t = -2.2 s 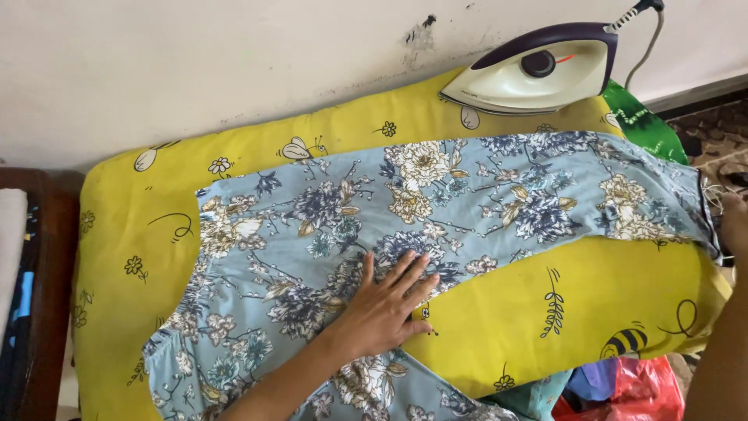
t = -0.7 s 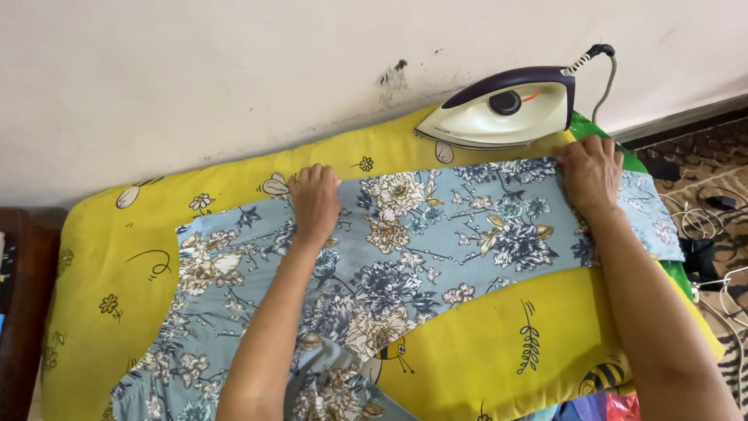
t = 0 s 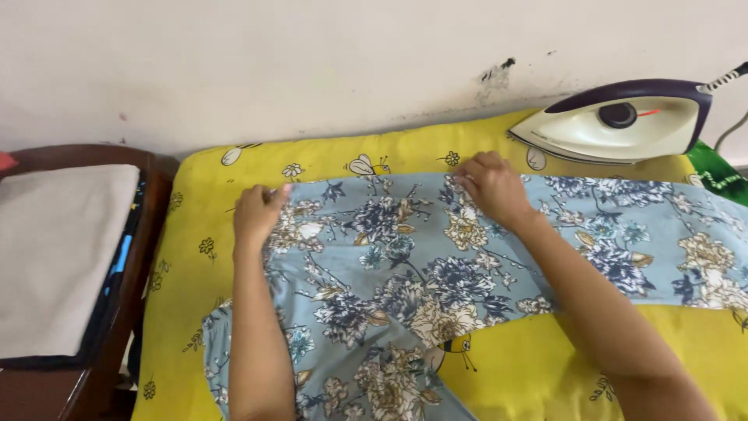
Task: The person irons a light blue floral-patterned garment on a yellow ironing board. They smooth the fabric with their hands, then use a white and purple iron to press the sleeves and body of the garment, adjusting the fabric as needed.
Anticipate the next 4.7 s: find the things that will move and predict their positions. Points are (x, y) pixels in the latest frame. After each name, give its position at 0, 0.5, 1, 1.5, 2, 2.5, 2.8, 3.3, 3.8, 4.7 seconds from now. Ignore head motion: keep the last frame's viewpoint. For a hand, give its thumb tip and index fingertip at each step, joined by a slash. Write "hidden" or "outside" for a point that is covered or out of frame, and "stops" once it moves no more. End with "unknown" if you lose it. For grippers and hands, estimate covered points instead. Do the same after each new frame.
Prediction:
light blue floral garment: (415, 263) (414, 262) (415, 265) (405, 267) (399, 270) (385, 278) (394, 274) (404, 276) (393, 276) (383, 274)
white and purple iron: (614, 123) (614, 123) (614, 123) (558, 177) (364, 183) (390, 233) (343, 184) (519, 256) (441, 277) (435, 308)
left hand: (294, 187)/(276, 200) (282, 183)/(271, 190) (278, 188)/(272, 203) (266, 206)/(260, 219) (264, 203)/(262, 219) (255, 202)/(258, 215) (258, 202)/(259, 214) (265, 206)/(259, 227) (263, 217)/(251, 229) (256, 235)/(246, 235)
right hand: (455, 180)/(459, 176) (411, 168)/(419, 167) (557, 120)/(538, 76) (572, 152)/(577, 135) (331, 184)/(354, 157) (364, 235)/(387, 208) (310, 183)/(329, 158) (479, 243)/(536, 234) (406, 280)/(443, 251) (415, 303)/(435, 279)

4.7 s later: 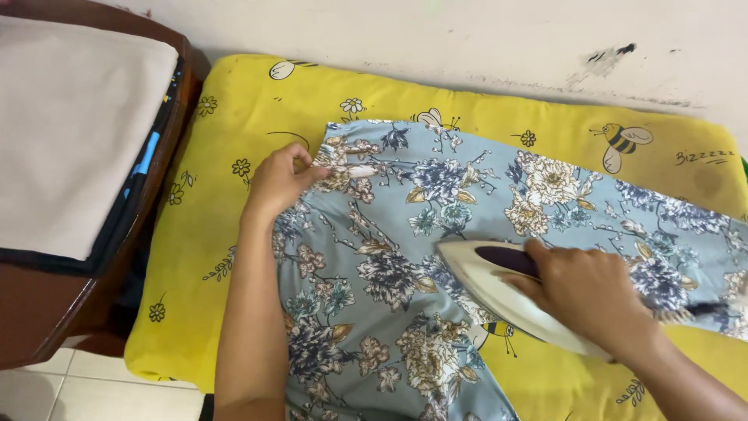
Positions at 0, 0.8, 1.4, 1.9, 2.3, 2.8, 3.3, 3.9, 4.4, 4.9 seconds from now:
light blue floral garment: (456, 243) (451, 244) (473, 242) (474, 241) (474, 242) (463, 243) (470, 243) (474, 245) (464, 247) (464, 249)
white and purple iron: (532, 292) (417, 235) (603, 242) (583, 295) (580, 295) (453, 216) (565, 296) (463, 142) (482, 177) (451, 155)
left hand: (330, 169)/(312, 167) (318, 168)/(311, 168) (464, 274)/(451, 263) (450, 344)/(463, 339) (447, 348)/(459, 342) (452, 346)/(459, 344) (400, 137)/(390, 137) (365, 128)/(348, 114) (336, 141)/(326, 142) (340, 149)/(331, 142)
right hand: (512, 283)/(534, 261) (384, 224)/(407, 200) (572, 239)/(618, 222) (540, 321)/(585, 298) (544, 321)/(588, 298) (405, 210)/(437, 190) (540, 312)/(570, 288) (424, 137)/(451, 111) (442, 169)/(476, 149) (407, 141)/(444, 119)

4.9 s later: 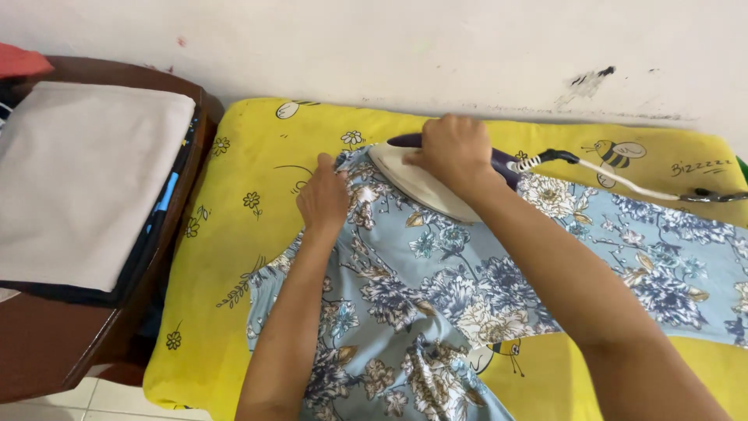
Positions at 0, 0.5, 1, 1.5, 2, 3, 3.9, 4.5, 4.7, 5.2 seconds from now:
light blue floral garment: (463, 263) (460, 264) (458, 261) (456, 255) (465, 255) (472, 255) (498, 253) (479, 250) (483, 252) (508, 249)
white and purple iron: (444, 175) (520, 275) (414, 207) (501, 294) (451, 265) (614, 301) outside outside outside (727, 328)
left hand: (342, 174)/(333, 169) (339, 179)/(317, 145) (333, 177)/(312, 134) (332, 202)/(315, 154) (327, 205)/(316, 161) (342, 182)/(319, 194) (398, 202)/(373, 201) (461, 338)/(494, 320) (464, 333)/(500, 317) (547, 287)/(536, 262)
right hand: (403, 164)/(436, 143) (485, 256)/(517, 242) (383, 192)/(394, 169) (479, 285)/(492, 262) (413, 261)/(424, 232) (574, 321)/(614, 301) (701, 188)/(745, 171) outside (726, 299)/outside (744, 265)/(707, 240)

